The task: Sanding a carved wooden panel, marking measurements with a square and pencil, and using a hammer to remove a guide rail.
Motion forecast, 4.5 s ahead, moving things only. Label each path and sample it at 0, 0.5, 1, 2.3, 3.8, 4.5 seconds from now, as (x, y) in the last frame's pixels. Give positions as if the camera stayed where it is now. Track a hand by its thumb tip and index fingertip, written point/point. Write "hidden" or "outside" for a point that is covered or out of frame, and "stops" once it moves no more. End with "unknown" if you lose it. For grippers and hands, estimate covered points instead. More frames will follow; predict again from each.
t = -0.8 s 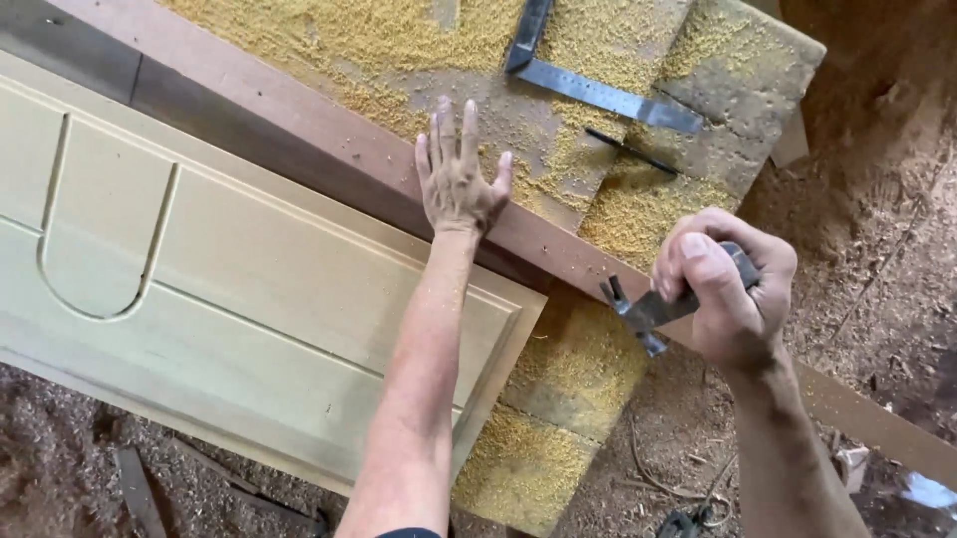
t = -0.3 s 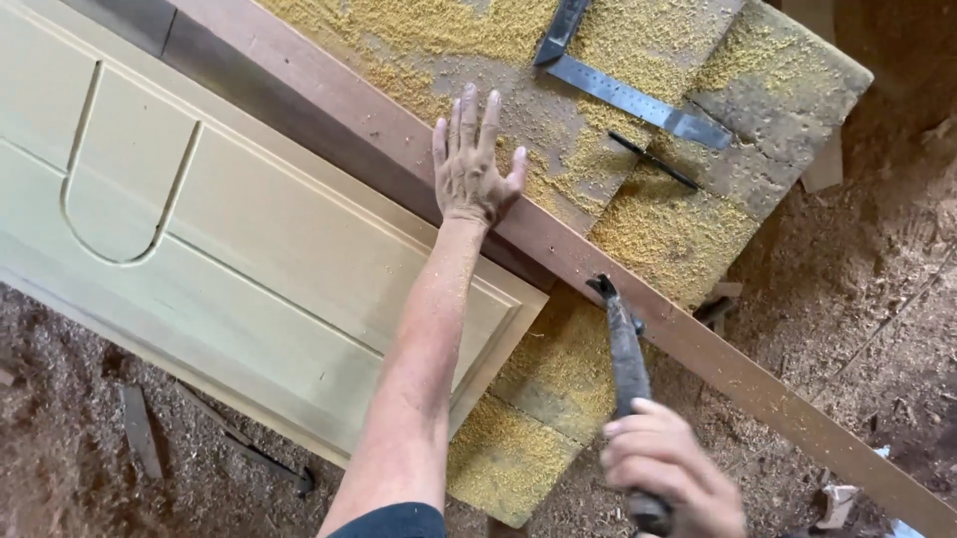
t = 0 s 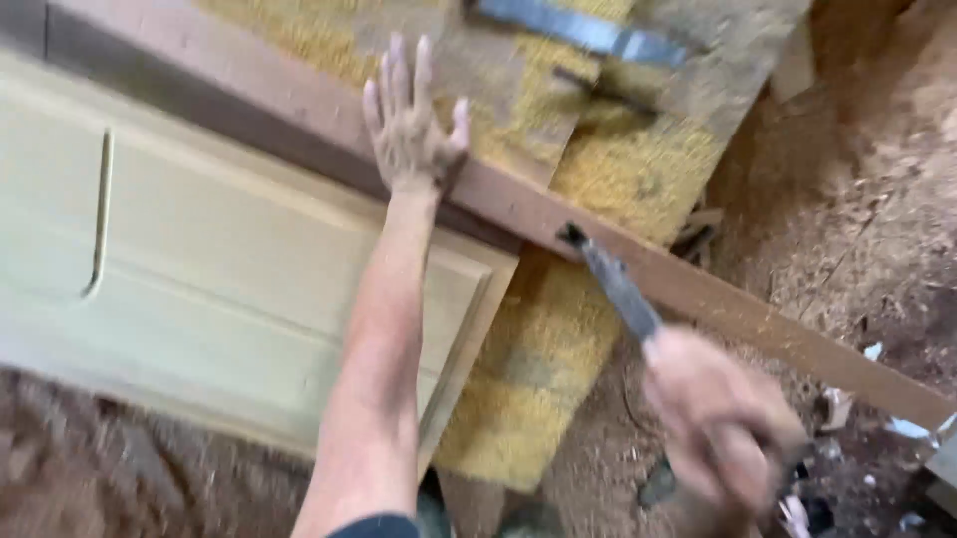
dark-handled claw hammer: (644, 324) (666, 430) (355, 123) (528, 33) stops
long reddish wooden guide rail: (336, 115) (336, 115) (336, 115) (336, 115) hidden outside
left hand: (466, 102)/(425, 41) (455, 112)/(417, 53) (219, 16)/outside (294, 141)/(284, 56) unknown
right hand: (705, 404)/(684, 414) outside/(745, 534) (181, 6)/(185, 63) (648, 125)/(648, 120) unknown

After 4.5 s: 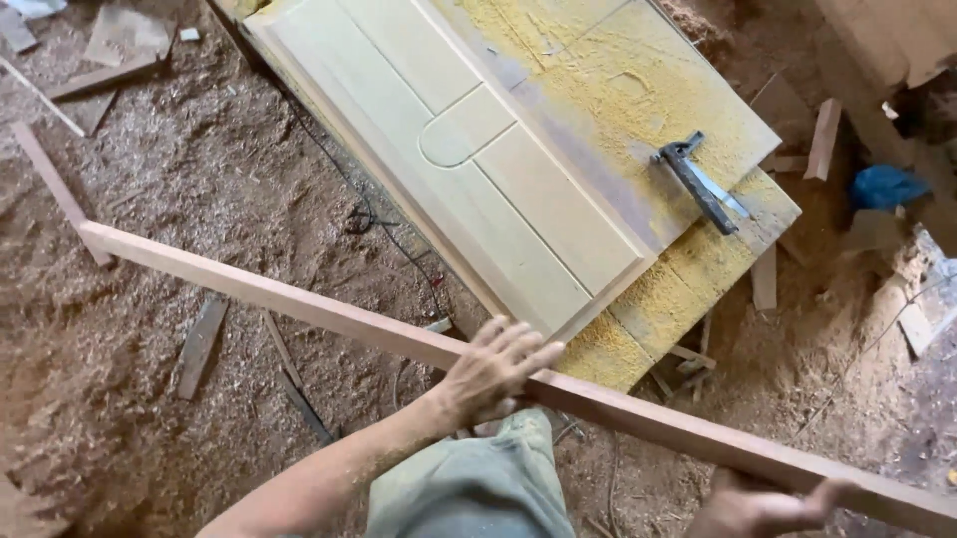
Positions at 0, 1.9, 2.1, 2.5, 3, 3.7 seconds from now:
long reddish wooden guide rail: (538, 389) (464, 139) (464, 139) (464, 139) (464, 137) (458, 134)
left hand: (539, 392)/(561, 351) (383, 175)/(377, 167) (336, 223)/(331, 228) (404, 168)/(415, 156) (470, 140)/(489, 133) (436, 118)/(462, 93)
right hand: (756, 425)/(854, 494) (463, 271)/(464, 277) (475, 261)/(473, 265) (430, 341)/(427, 342) (348, 373)/(344, 370) (416, 307)/(419, 307)

